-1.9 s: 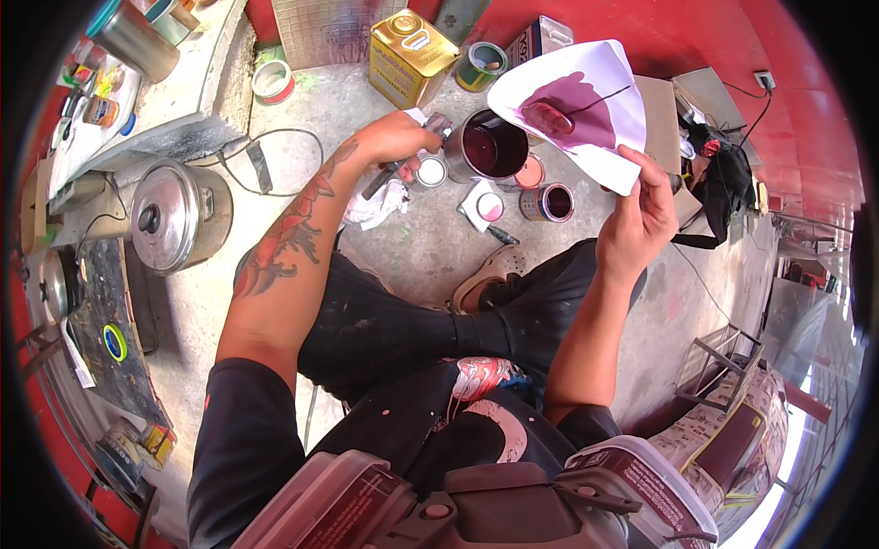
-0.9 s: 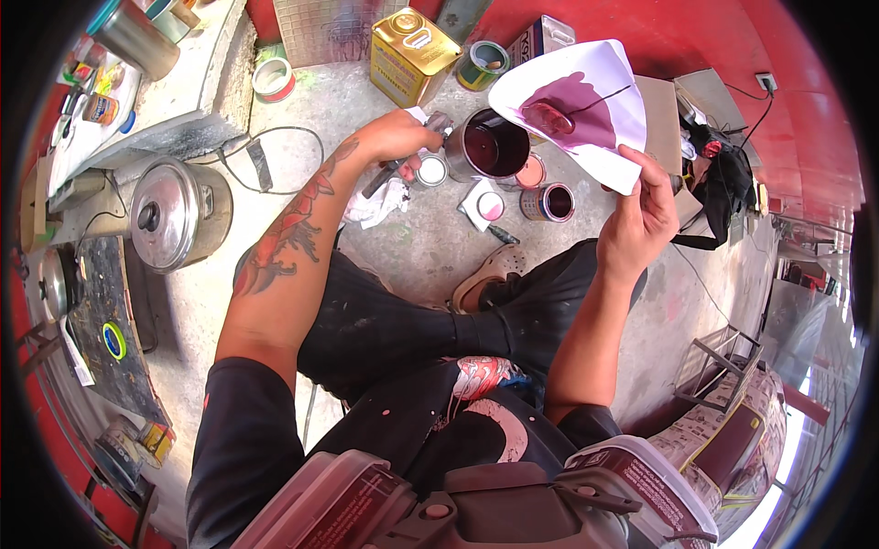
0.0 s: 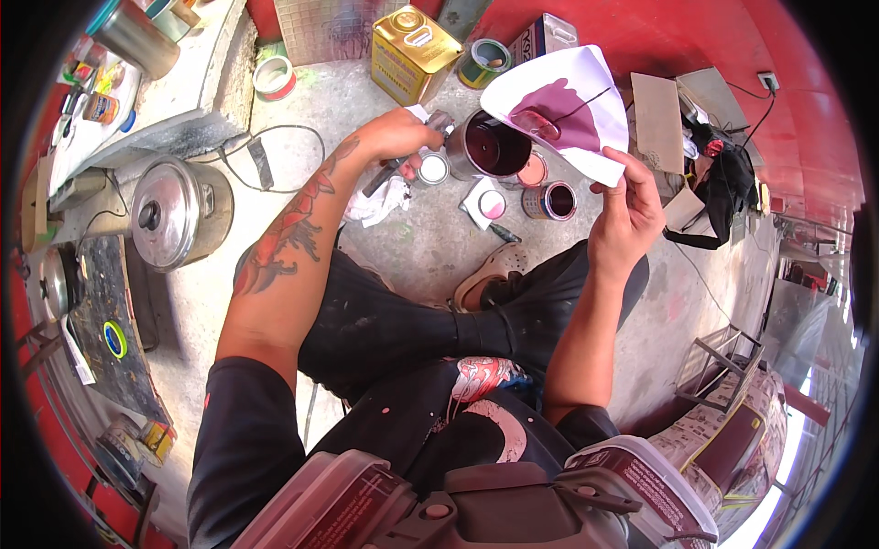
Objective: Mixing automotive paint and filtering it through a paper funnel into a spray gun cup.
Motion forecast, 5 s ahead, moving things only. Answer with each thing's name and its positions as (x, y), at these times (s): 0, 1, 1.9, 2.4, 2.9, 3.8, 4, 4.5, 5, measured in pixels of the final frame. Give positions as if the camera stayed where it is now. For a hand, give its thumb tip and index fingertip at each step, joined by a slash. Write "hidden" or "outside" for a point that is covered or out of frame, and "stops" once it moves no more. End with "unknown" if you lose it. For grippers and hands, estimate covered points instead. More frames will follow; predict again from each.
white paper paint strainer funnel: (560, 111) (558, 102) (566, 105) (566, 105) (553, 90) (573, 105) stops
right hand: (611, 168)/(609, 153) (614, 159)/(610, 142) (616, 162)/(615, 148) (618, 163)/(618, 148) (617, 151)/(612, 132) (627, 166)/(626, 149) stops

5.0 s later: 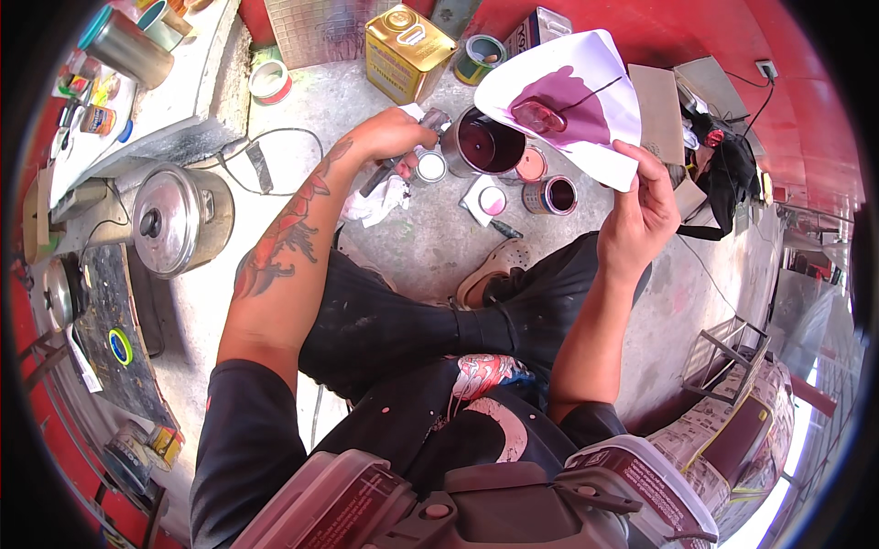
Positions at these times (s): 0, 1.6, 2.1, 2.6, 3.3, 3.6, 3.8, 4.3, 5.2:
white paper paint strainer funnel: (562, 102) (561, 103) (497, 129) (495, 131) (466, 119) (461, 112) (455, 100) (411, 51) (384, 51)
spray gun with metal cup: (468, 140) (468, 139) (407, 147) (408, 154) (403, 150) (404, 145) (402, 140) (396, 101) (370, 108)
left hand: (435, 139)/(424, 150) (437, 137)/(425, 149) (432, 134)/(420, 150) (428, 139)/(422, 145) (420, 127)/(411, 146) (414, 119)/(407, 140) (409, 112)/(406, 132) (380, 97)/(378, 103) (374, 98)/(373, 103)
right hand: (621, 160)/(622, 144) (621, 161)/(619, 143) (548, 168)/(547, 153) (558, 175)/(577, 141) (586, 183)/(556, 168) (629, 184)/(570, 162) (617, 182)/(568, 164) (516, 221)/(522, 205) (615, 300)/(593, 254)

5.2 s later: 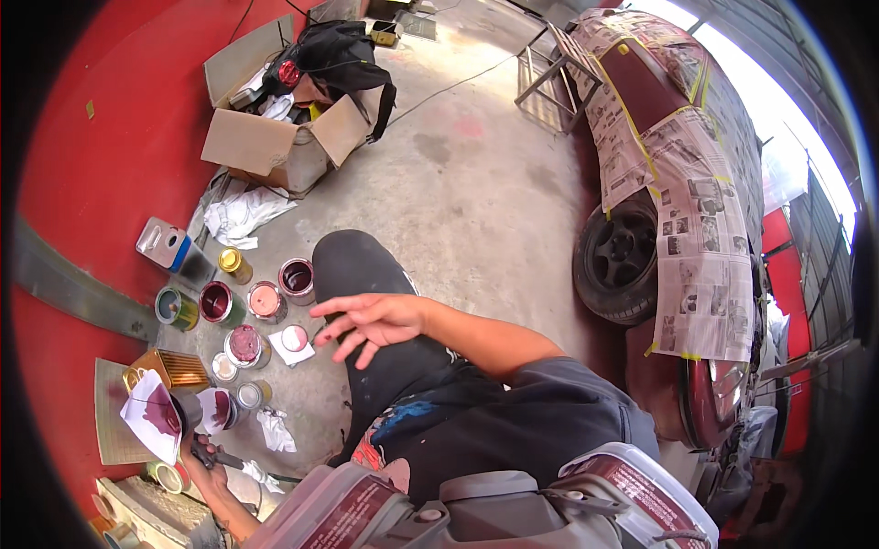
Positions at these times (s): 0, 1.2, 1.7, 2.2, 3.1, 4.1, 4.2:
white paper paint strainer funnel: (154, 414) (179, 417) stops
spray gun with metal cup: (194, 436) (218, 428) stops
right hand: (351, 318)/(314, 315) (396, 322)/(359, 351) unknown

